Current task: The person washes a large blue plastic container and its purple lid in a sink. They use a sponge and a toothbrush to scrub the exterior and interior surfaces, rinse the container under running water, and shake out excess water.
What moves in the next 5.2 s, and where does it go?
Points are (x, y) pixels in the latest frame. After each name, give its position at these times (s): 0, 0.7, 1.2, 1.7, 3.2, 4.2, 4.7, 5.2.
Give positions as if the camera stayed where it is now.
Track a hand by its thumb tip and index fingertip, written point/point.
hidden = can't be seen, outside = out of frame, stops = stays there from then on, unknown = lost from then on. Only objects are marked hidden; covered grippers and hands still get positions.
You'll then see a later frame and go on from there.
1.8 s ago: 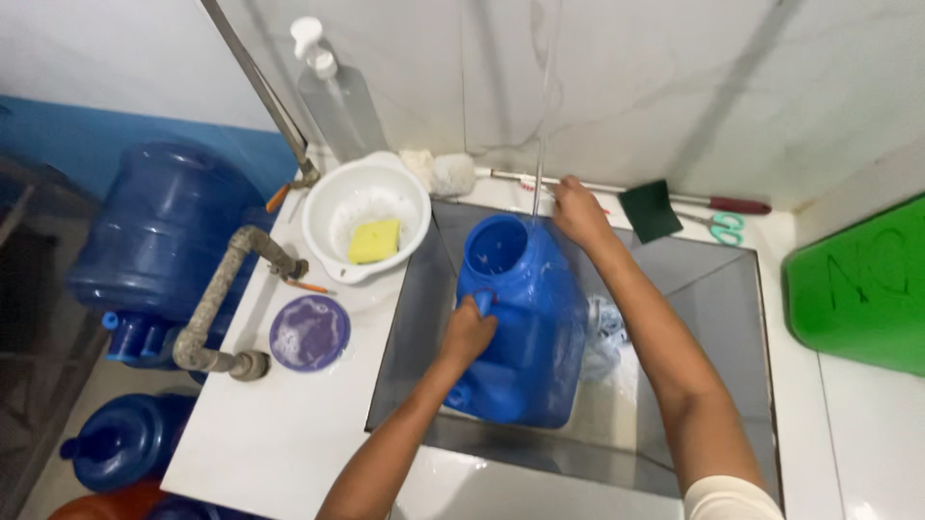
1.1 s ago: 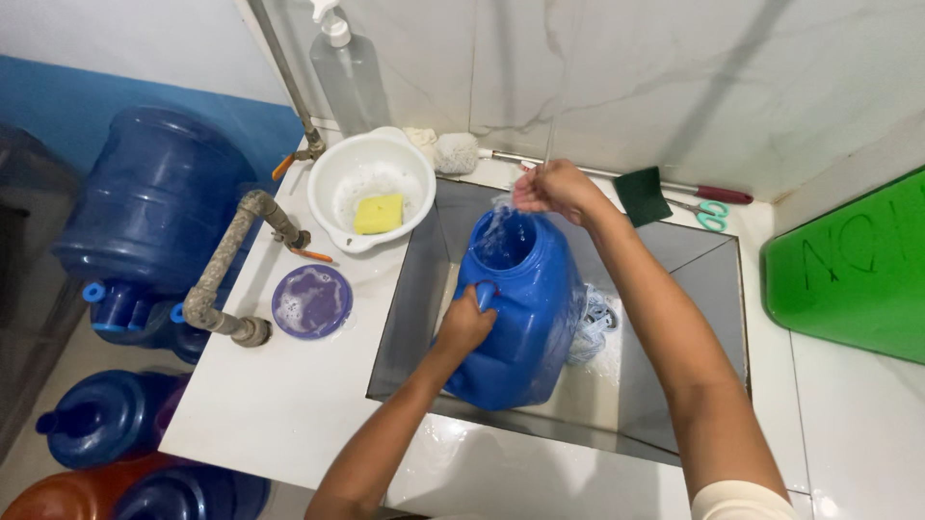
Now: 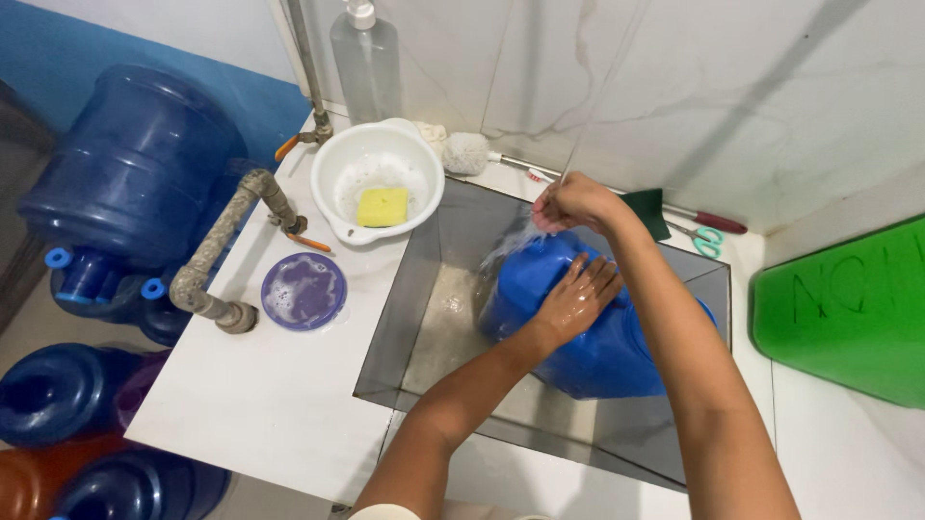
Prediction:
large blue plastic container: (590, 321) (541, 308) (520, 317) (513, 323) (528, 315) (456, 260) (438, 245) (467, 255)
left hand: (600, 297)/(618, 271) (547, 281)/(538, 260) (501, 293)/(482, 280) (489, 305)/(472, 295) (528, 254)/(515, 255) (294, 353)/(348, 353) (274, 349)/(320, 339) (296, 365)/(330, 355)
right hand: (551, 202)/(538, 209) (544, 206)/(539, 217) (535, 203)/(525, 209) (540, 198)/(529, 210) (535, 256)/(533, 224) (573, 65)/(592, 37) (565, 54)/(588, 45) (553, 82)/(585, 83)

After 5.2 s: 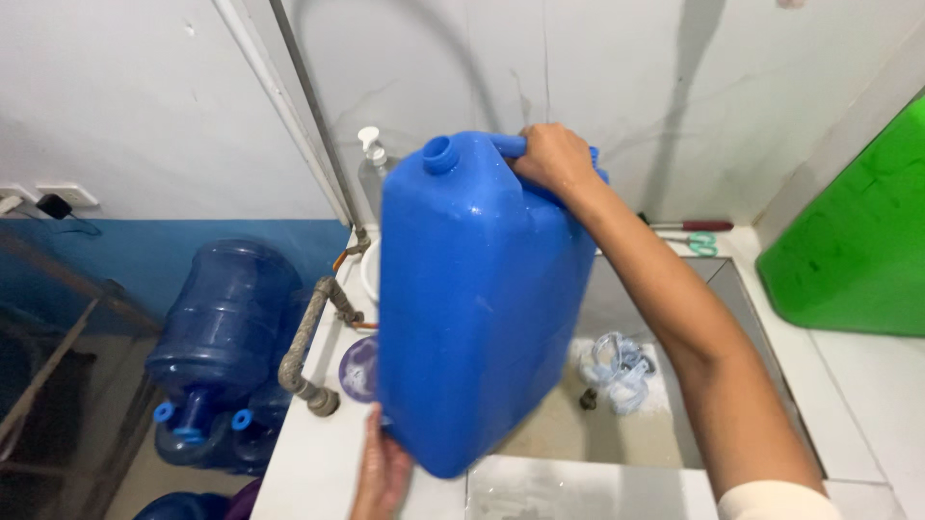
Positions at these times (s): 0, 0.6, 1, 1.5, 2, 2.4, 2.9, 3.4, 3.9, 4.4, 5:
large blue plastic container: (480, 296) (477, 346) (504, 328) (639, 323) (654, 280) (609, 345) (548, 360) (552, 344) (544, 342) (547, 362) (541, 359)
left hand: (369, 416)/(393, 409) (357, 419)/(382, 415) (384, 415)/(403, 409) (562, 282)/(539, 244) (715, 229)/(699, 192) (510, 290)/(491, 277) (536, 350)/(521, 337) (535, 317)/(522, 306) (534, 333)/(528, 322) (528, 378)/(520, 366) (507, 330)/(494, 329)
right hand: (503, 167)/(525, 163) (497, 198)/(528, 191) (558, 209)/(567, 187) (683, 308)/(677, 297) (694, 315)/(685, 310) (682, 295)/(703, 287) (541, 295)/(534, 283) (533, 254)/(529, 264) (543, 257)/(543, 265) (537, 252)/(534, 263) (642, 348)/(640, 340)

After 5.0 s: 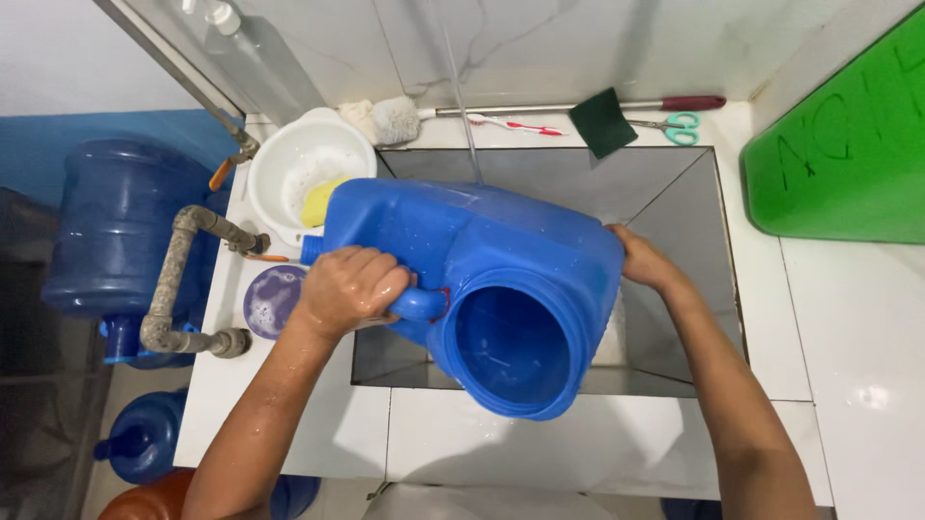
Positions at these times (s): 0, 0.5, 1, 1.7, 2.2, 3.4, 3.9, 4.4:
large blue plastic container: (474, 282) (479, 286) (443, 276) (489, 271) (501, 298) (324, 243) (360, 232) (387, 263)
left hand: (409, 276)/(389, 280) (403, 276)/(379, 291) (315, 322)/(304, 302) (445, 267)/(446, 249) (460, 268)/(469, 258) (236, 383)/(284, 356) (260, 367)/(298, 349) (289, 376)/(328, 359)
right hand: (602, 246)/(602, 234) (624, 228)/(630, 226) (551, 193)/(549, 190) (461, 108)/(459, 122) (479, 255)/(463, 216) (328, 20)/(364, 2) (359, 19)/(386, 0) (366, 60)/(396, 41)

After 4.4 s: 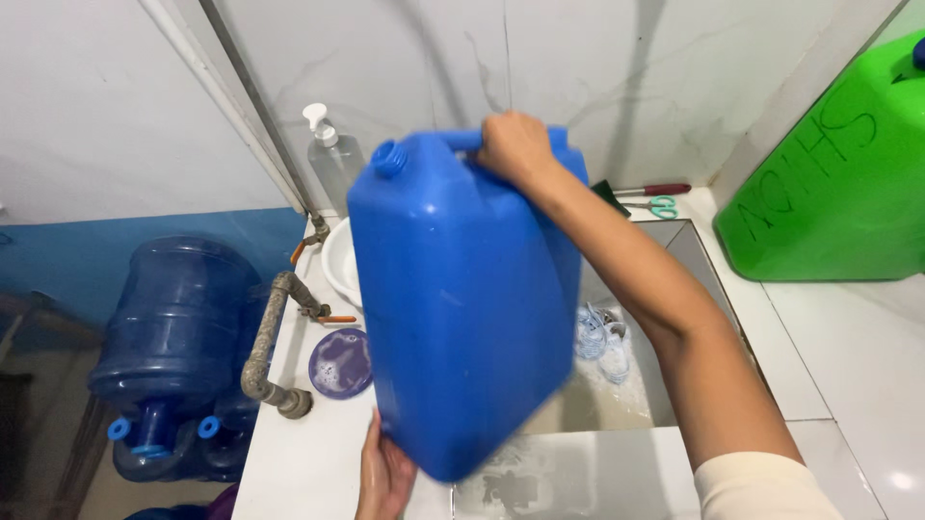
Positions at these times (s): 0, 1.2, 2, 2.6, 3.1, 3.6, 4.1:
large blue plastic container: (465, 300) (442, 267) (424, 281) (462, 303) (589, 287) (620, 232) (582, 322)
left hand: (367, 414)/(396, 403) (342, 402)/(358, 390) (320, 414)/(338, 401) (357, 411)/(380, 402) (473, 290)/(445, 240) (733, 211)/(706, 132) (510, 289)/(486, 273)
right hand: (469, 155)/(487, 145) (459, 137)/(484, 130) (466, 148)/(488, 142) (493, 173)/(502, 151) (629, 272)/(631, 248) (631, 279)/(631, 253) (624, 268)/(641, 246)

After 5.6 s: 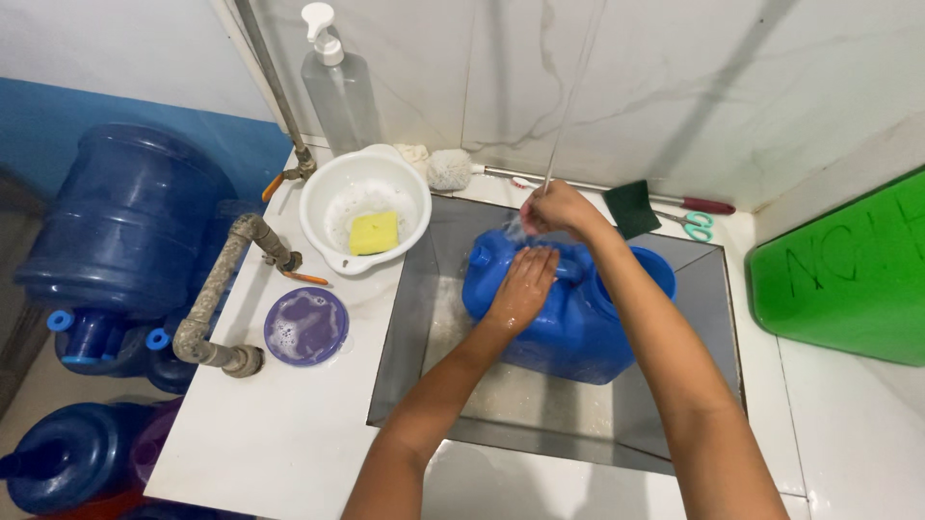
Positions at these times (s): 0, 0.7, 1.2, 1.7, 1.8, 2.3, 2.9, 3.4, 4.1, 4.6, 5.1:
large blue plastic container: (568, 308) (524, 308) (518, 312) (445, 267) (437, 255) (445, 265) (476, 297) (451, 296) (561, 272) (680, 279) (702, 283)
orange valve lever: (306, 279) (306, 279) (306, 279) (306, 279) (306, 279) (306, 279) (306, 279) (306, 279) (306, 279) (287, 256) (266, 233)
left hand: (555, 278)/(554, 250) (505, 259)/(499, 266) (426, 319)/(437, 318) (300, 374)/(345, 364) (297, 369)/(340, 356) (296, 385)/(335, 377) (306, 388)/(343, 378) (287, 392)/(327, 384) (363, 317)/(355, 264) (300, 224)/(296, 219) (265, 219)/(272, 223)
right hand: (532, 205)/(525, 215) (525, 270)/(512, 231) (507, 234)/(522, 178) (537, 74)/(552, 34) (535, 64)/(552, 30) (524, 79)/(539, 60) (530, 116)/(555, 104) (516, 117)/(542, 108) (619, 240)/(626, 212) (574, 317)/(581, 293) (576, 322)/(583, 301)

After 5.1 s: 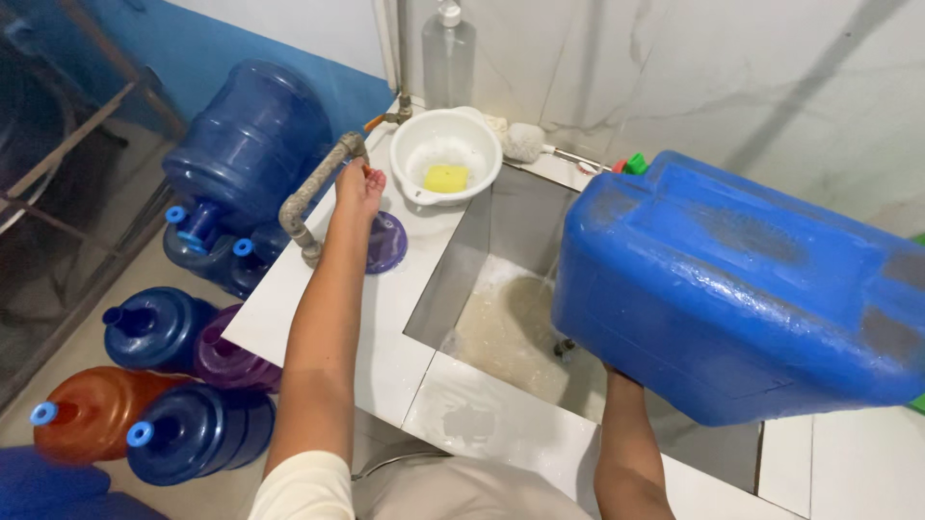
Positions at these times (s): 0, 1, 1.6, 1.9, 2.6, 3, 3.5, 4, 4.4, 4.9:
large blue plastic container: (737, 292) (713, 290) (711, 292) (715, 295) (672, 274) (696, 259) (669, 248) (736, 284) (744, 281) (649, 339)
orange valve lever: (361, 163) (364, 169) (365, 171) (367, 170) (382, 187) (392, 199) stops
left hand: (359, 157)/(364, 162) (374, 174)/(359, 160) (378, 181)/(351, 165) (380, 185)/(353, 161) (386, 214)/(376, 181) (430, 180)/(436, 165) (461, 192)/(495, 179) (486, 197)/(510, 184) (467, 232)/(456, 209) (411, 260)/(381, 212)
right hand: (607, 305)/(618, 290) (613, 300)/(623, 287) (614, 301)/(624, 290) (617, 306)/(625, 295) (624, 305)/(633, 294) (616, 290)/(624, 277) (629, 309)/(635, 294) (657, 333)/(665, 321) (708, 333)/(717, 322) (706, 331)/(713, 325)

